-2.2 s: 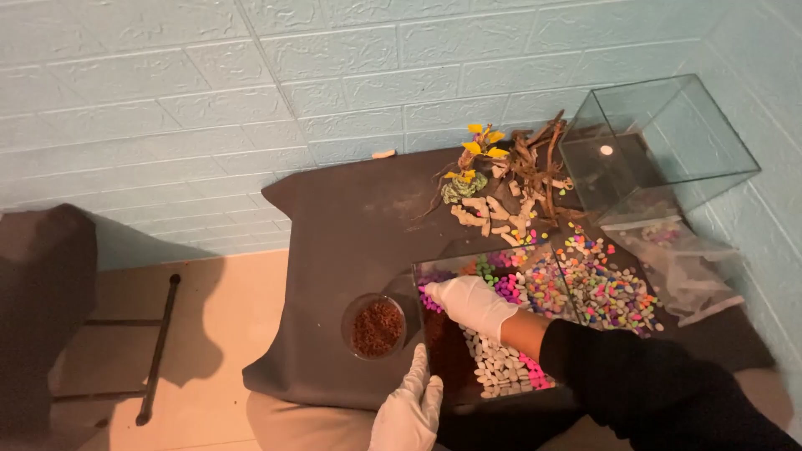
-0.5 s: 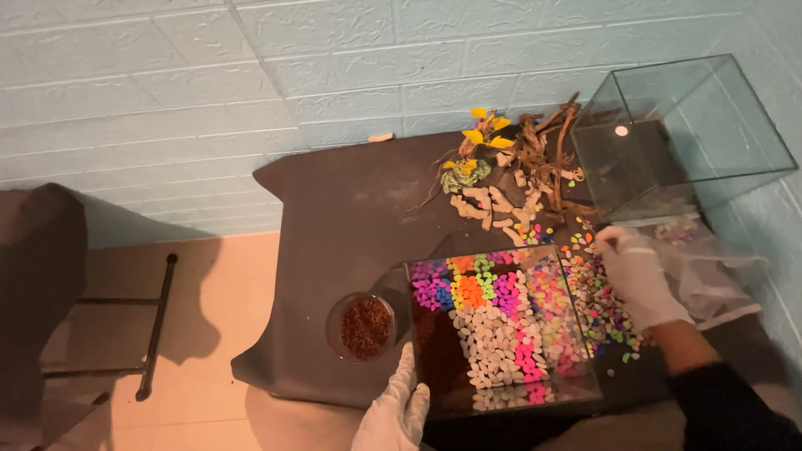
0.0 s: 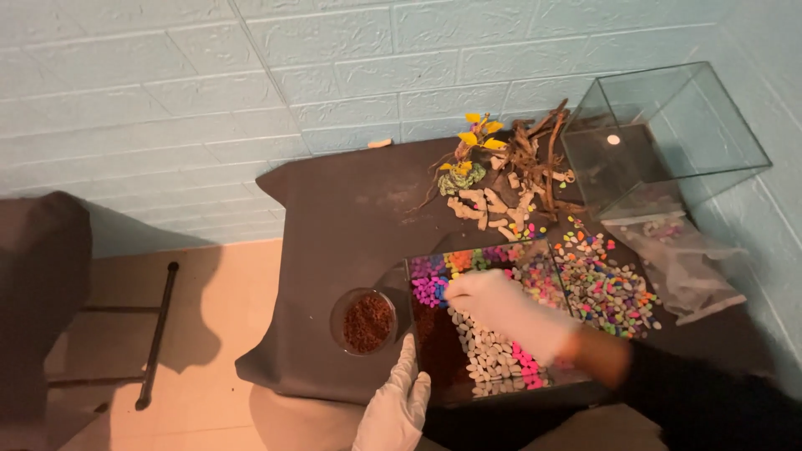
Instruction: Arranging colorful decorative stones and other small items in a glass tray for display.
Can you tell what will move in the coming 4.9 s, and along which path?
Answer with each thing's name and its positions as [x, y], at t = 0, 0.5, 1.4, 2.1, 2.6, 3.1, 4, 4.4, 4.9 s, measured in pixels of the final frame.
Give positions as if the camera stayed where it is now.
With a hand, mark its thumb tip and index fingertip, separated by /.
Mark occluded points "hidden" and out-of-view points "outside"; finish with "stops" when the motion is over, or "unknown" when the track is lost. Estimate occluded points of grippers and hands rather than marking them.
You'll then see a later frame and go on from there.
left hand: [424, 381]/[406, 334] [426, 384]/[409, 334] [424, 381]/[405, 334] [418, 384]/[399, 338] [416, 375]/[398, 332] [386, 408]/[424, 386] [425, 384]/[409, 333] stops
right hand: [469, 300]/[454, 307] [434, 286]/[430, 295] [511, 277]/[500, 266] [593, 321]/[604, 295] [605, 309]/[600, 291] [597, 255]/[605, 267] [418, 301]/[416, 289] [431, 304]/[419, 302] [540, 271]/[530, 265]

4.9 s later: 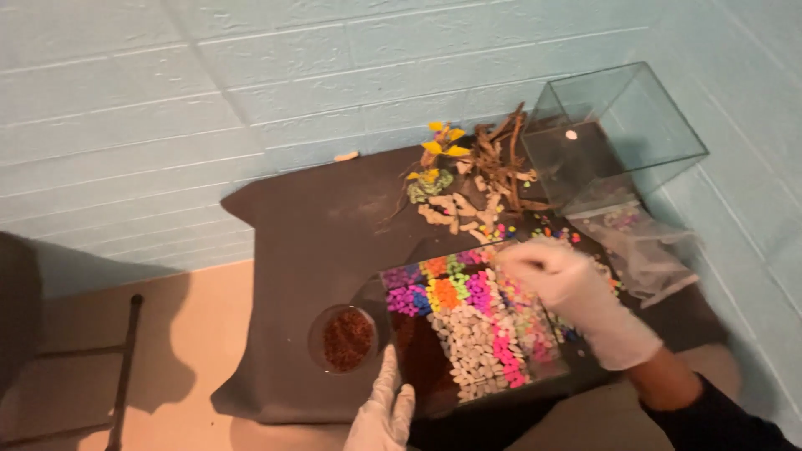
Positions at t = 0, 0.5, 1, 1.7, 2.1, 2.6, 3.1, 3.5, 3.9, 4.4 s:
right hand: [510, 266]/[500, 260] [572, 297]/[565, 291] [569, 288]/[565, 288] [427, 308]/[426, 317] [420, 302]/[395, 303] [406, 303]/[411, 306] [578, 248]/[576, 260] [575, 294]/[571, 287] [579, 284]/[578, 281] [429, 299]/[429, 307]

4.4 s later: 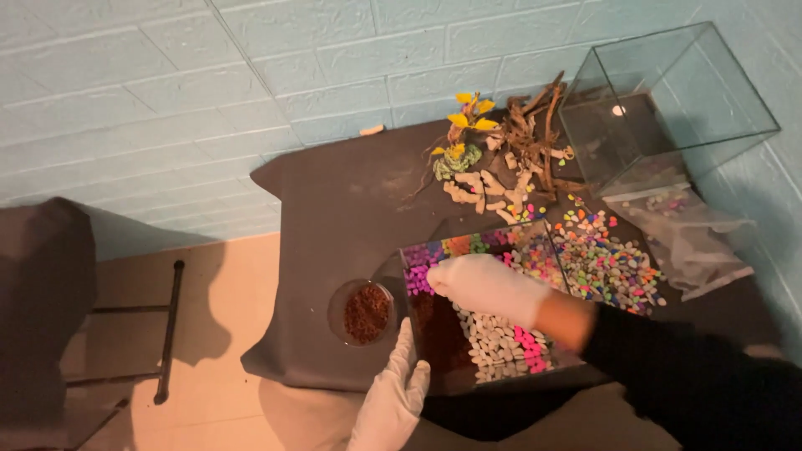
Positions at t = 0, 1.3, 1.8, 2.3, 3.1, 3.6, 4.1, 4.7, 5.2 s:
right hand: [451, 282]/[450, 290] [582, 237]/[574, 232] [637, 292]/[635, 275] [615, 279]/[611, 271] [631, 268]/[624, 257] [538, 302]/[535, 301] [528, 302]/[506, 309] [523, 302]/[505, 309] [621, 257]/[619, 255]

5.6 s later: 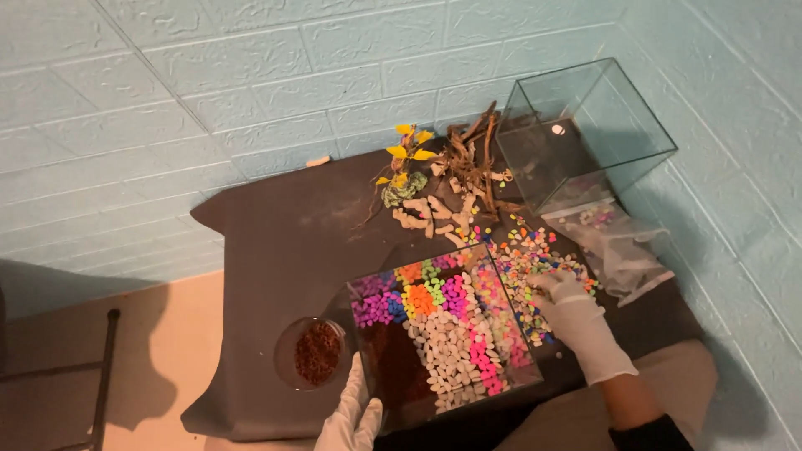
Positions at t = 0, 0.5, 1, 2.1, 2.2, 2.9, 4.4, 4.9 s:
left hand: [378, 406]/[357, 353] [380, 404]/[359, 348] [379, 402]/[355, 351] [456, 333]/[447, 327] [461, 323]/[455, 322] [448, 329]/[444, 334] [503, 292]/[501, 295] [453, 289]/[461, 290]
right hand: [537, 295]/[529, 282] [527, 298]/[528, 291] [539, 288]/[538, 287] [549, 283]/[552, 271] [546, 293]/[548, 276] [545, 283]/[548, 271] [501, 297]/[505, 302] [562, 280]/[563, 280]

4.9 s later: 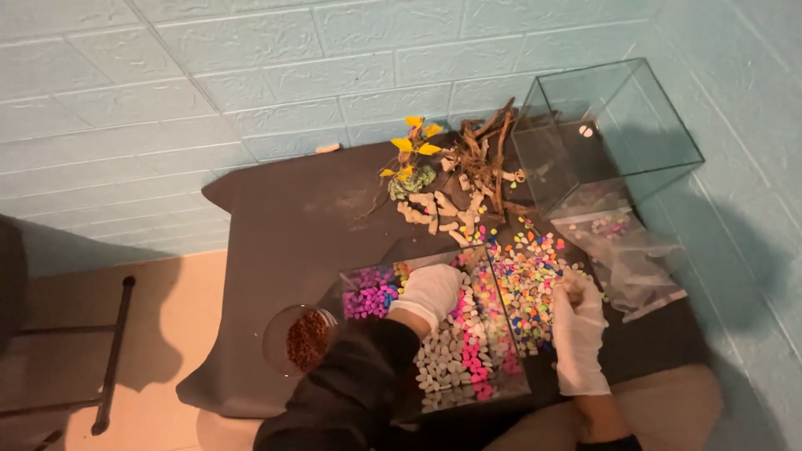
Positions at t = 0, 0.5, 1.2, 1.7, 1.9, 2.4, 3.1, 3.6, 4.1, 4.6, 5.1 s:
left hand: [449, 286]/[457, 287] [455, 287]/[452, 289] [492, 290]/[491, 283] [500, 288]/[499, 278] [498, 286]/[494, 291] [465, 287]/[461, 289] [465, 285]/[462, 289] [462, 285]/[461, 292] [462, 287]/[458, 292] [404, 162]/[392, 140] [412, 138]/[410, 136]
right hand: [559, 286]/[560, 286] [564, 281]/[566, 269] [556, 282]/[556, 280] [505, 284]/[502, 280] [522, 291]/[511, 280] [526, 286]/[530, 272] [526, 283]/[533, 272] [528, 284]/[533, 272] [524, 285]/[530, 271] [526, 284]/[527, 273] [527, 286]/[526, 276]

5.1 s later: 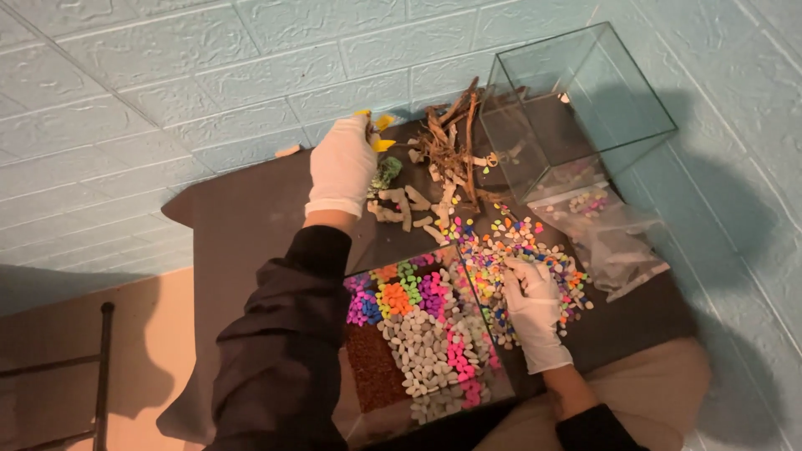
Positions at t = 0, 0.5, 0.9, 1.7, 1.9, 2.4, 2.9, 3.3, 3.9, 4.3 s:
artificial plant with yellow leaves and green base: [376, 149] [312, 123] [338, 325] [379, 369] [379, 367] [375, 363] [363, 381] [373, 370] stops
left hand: [369, 135]/[367, 132] [279, 86]/[270, 81] [316, 312]/[311, 317] [332, 384]/[341, 367] [339, 367]/[340, 369] [392, 352]/[343, 349] [364, 415]/[323, 353] [361, 387]/[349, 389] [364, 385]/[360, 371] [370, 392]/[351, 377]

